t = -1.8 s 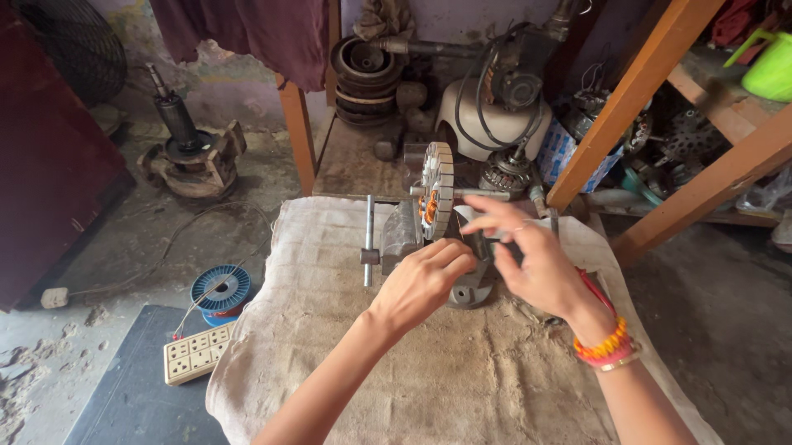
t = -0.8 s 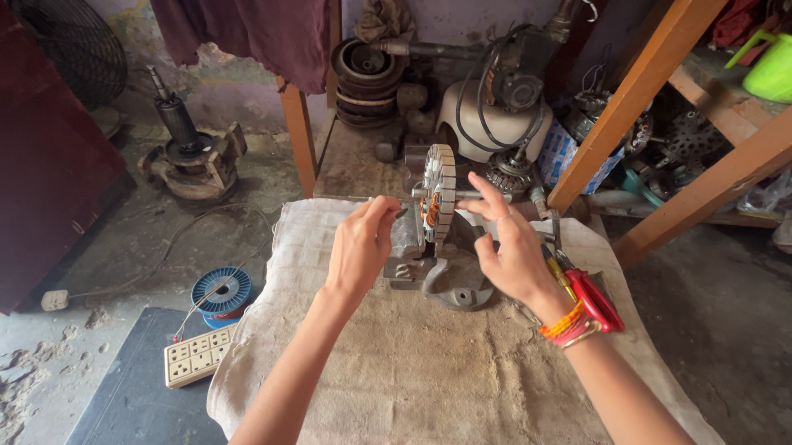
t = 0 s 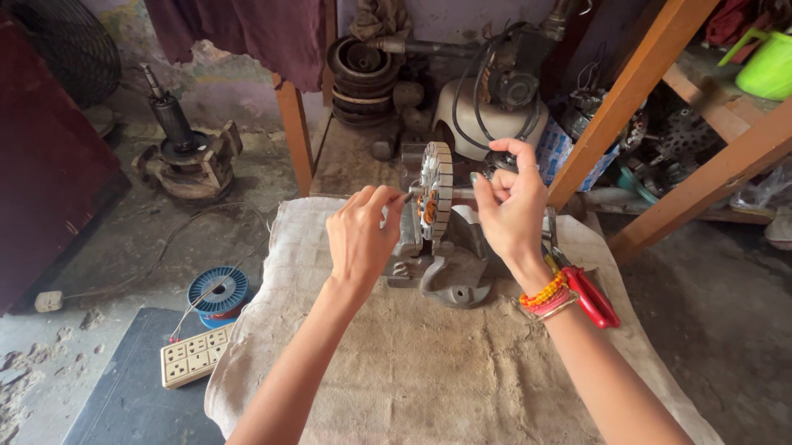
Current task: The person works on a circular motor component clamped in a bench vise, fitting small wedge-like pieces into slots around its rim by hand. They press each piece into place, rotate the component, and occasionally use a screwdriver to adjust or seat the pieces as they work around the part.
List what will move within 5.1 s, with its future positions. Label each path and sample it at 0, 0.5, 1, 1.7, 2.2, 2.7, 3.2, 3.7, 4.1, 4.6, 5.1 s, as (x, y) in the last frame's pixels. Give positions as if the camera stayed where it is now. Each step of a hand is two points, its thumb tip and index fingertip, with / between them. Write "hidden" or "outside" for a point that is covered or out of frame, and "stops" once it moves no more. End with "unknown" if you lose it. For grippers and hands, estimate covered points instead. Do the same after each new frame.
thin copper winding wire: (455, 198) (462, 205) (484, 245) (456, 251) (424, 218) (403, 206) (390, 208) (441, 191) (480, 231) (454, 231) (439, 233)
left hand: (400, 197)/(394, 199) (412, 196)/(413, 187) (458, 257)/(483, 227) (440, 277)/(451, 273) (394, 227)/(408, 218) (376, 206)/(375, 207) (363, 204)/(358, 205) (388, 189)/(379, 190) (410, 220)/(410, 207) (448, 267)/(461, 249) (423, 252)/(431, 243)
right hand: (478, 176)/(493, 148) (516, 215)/(518, 184) (514, 277)/(517, 239) (490, 248)/(439, 197) (501, 226)/(477, 169) (490, 223)/(477, 169) (385, 243)/(398, 202) (479, 174)/(496, 165) (530, 258)/(537, 237) (500, 275)/(500, 217) (491, 239)/(463, 179)

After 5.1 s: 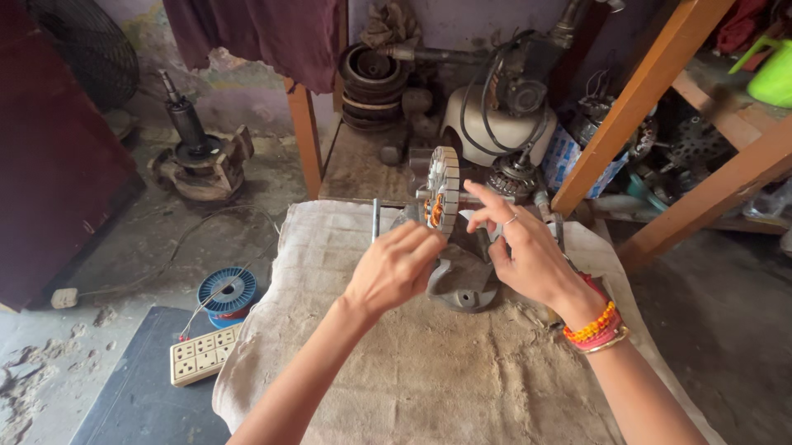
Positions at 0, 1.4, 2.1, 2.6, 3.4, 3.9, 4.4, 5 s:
thin copper winding wire: (445, 237) (410, 213) (461, 204) (466, 213) (459, 233) (451, 244) (440, 240) (410, 211)
left hand: (429, 256)/(437, 246) (393, 210)/(393, 205) (411, 207)/(410, 203) (417, 216)/(417, 208) (457, 276)/(468, 268) (440, 294)/(452, 284) (426, 255)/(434, 252) (389, 209)/(387, 216)
right hand: (497, 244)/(470, 184) (418, 222)/(421, 180) (507, 189)/(526, 159) (522, 206)/(533, 181) (535, 254)/(555, 211) (634, 207)/(643, 186) (492, 244)/(474, 196) (498, 227)/(499, 164)

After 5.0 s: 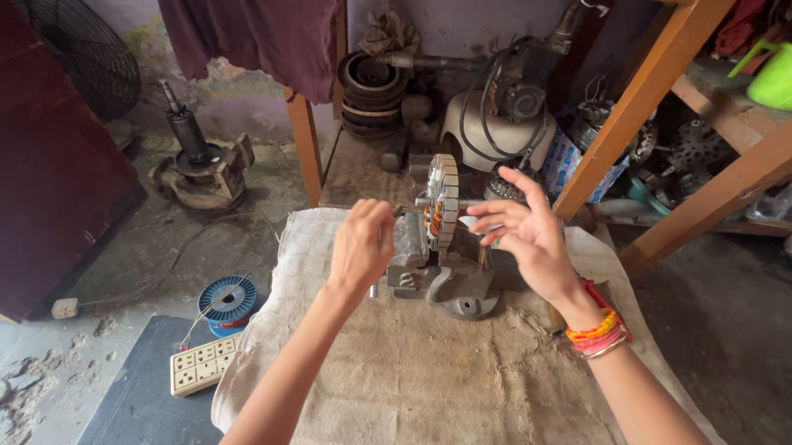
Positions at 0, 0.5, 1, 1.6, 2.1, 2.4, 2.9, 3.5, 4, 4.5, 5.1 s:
thin copper winding wire: (411, 218) (410, 212) (449, 203) (483, 267) (462, 245) (463, 247) (428, 226) (415, 211) (446, 205) (469, 215) (463, 241)
left hand: (389, 216)/(387, 223) (388, 201)/(382, 207) (393, 200)/(387, 207) (449, 273)/(467, 265) (455, 282)/(467, 265) (466, 289)/(468, 281) (419, 225)/(424, 228) (374, 199)/(389, 210) (409, 196)/(409, 191) (419, 208)/(420, 197) (461, 287)/(472, 269)
right hand: (499, 234)/(499, 170) (466, 223)/(469, 184) (498, 186)/(506, 164) (535, 324)/(530, 296) (519, 309)/(518, 257) (489, 252)/(457, 219) (495, 243)/(470, 194) (478, 235)/(488, 183) (479, 197)/(493, 180) (521, 228)/(525, 208) (499, 285)/(500, 239)

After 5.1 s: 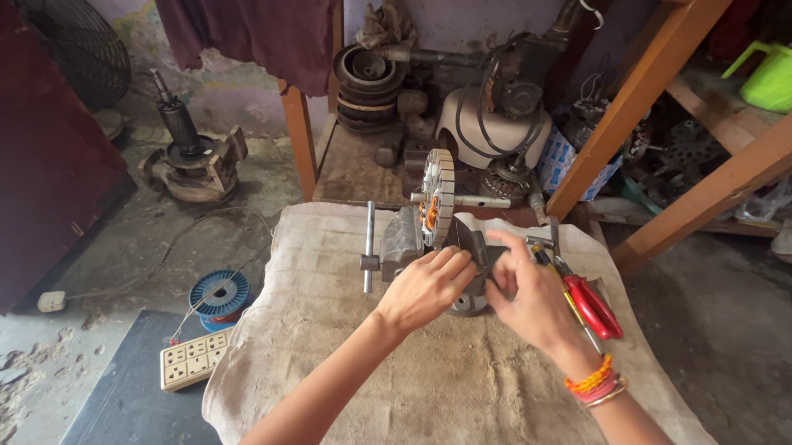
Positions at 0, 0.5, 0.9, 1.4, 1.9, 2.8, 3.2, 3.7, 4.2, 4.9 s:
thin copper winding wire: (458, 237) (445, 244) (428, 225) (417, 209) (423, 208) (430, 211) (449, 201) (456, 205) (463, 251) (450, 247)
left hand: (455, 283)/(466, 265) (438, 278)/(441, 271) (419, 238)/(419, 235) (400, 211)/(400, 219) (406, 197)/(398, 209) (419, 185)/(404, 205) (420, 196)/(407, 208) (419, 196)/(414, 200) (415, 236)/(423, 221) (452, 285)/(454, 275)
right hand: (492, 282)/(495, 236) (490, 245)/(451, 198) (489, 229)/(463, 178) (463, 235)/(465, 193) (442, 217)/(465, 168) (448, 218)/(457, 171) (473, 185)/(486, 165) (493, 185)/(498, 171) (491, 279)/(488, 257) (478, 260)/(455, 198)

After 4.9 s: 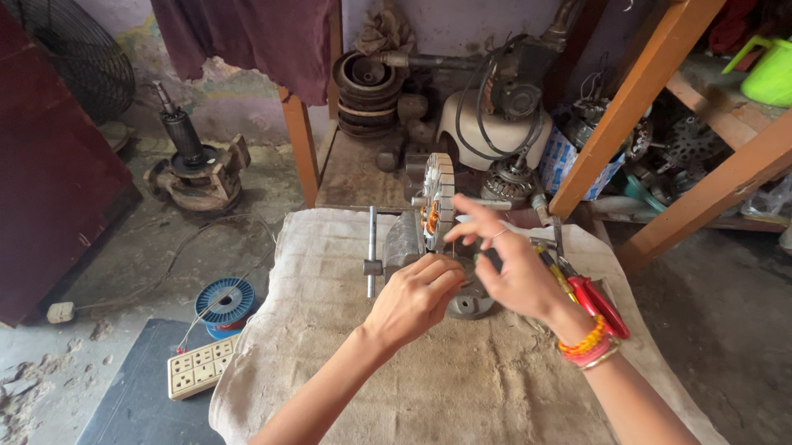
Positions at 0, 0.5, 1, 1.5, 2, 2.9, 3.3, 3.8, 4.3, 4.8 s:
thin copper winding wire: (453, 250) (437, 276) (418, 215) (417, 209) (462, 212) (459, 267) (458, 248) (467, 271) (418, 221) (438, 215)
left hand: (456, 288)/(457, 278) (417, 245)/(417, 241) (402, 216)/(399, 223) (397, 206)/(392, 213) (420, 216)/(420, 203) (433, 256)/(448, 235) (440, 269)/(452, 257) (435, 250)/(445, 249) (398, 212)/(408, 221) (428, 219)/(434, 188)
right hand: (481, 262)/(456, 201) (492, 245)/(470, 191) (478, 243)/(475, 190) (446, 226)/(442, 204) (500, 220)/(506, 204) (481, 313)/(478, 295) (501, 269)/(505, 233) (481, 256)/(442, 202) (466, 227)/(460, 181) (433, 230)/(452, 174)

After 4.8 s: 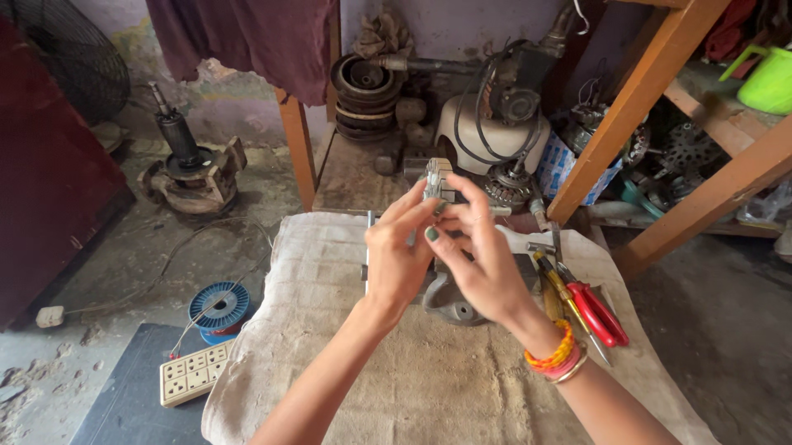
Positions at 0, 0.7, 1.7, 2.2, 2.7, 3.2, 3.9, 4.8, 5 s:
thin copper winding wire: (437, 220) (471, 213) (461, 310) (439, 282) (420, 215) (424, 219) (454, 208) (468, 234) (461, 243)
left hand: (427, 224)/(433, 193) (421, 225)/(431, 202) (434, 274)/(437, 263) (412, 231)/(412, 231) (408, 210)/(399, 220) (431, 218)/(402, 223) (419, 204)/(404, 221) (398, 241)/(397, 215) (400, 270)/(399, 246)
right hand: (432, 235)/(451, 179) (510, 208)/(521, 188) (491, 264)/(448, 209) (487, 248)/(467, 192) (463, 217)/(468, 198) (435, 225)/(435, 188) (494, 193)/(498, 160) (519, 238)/(525, 218) (506, 256)/(512, 235)

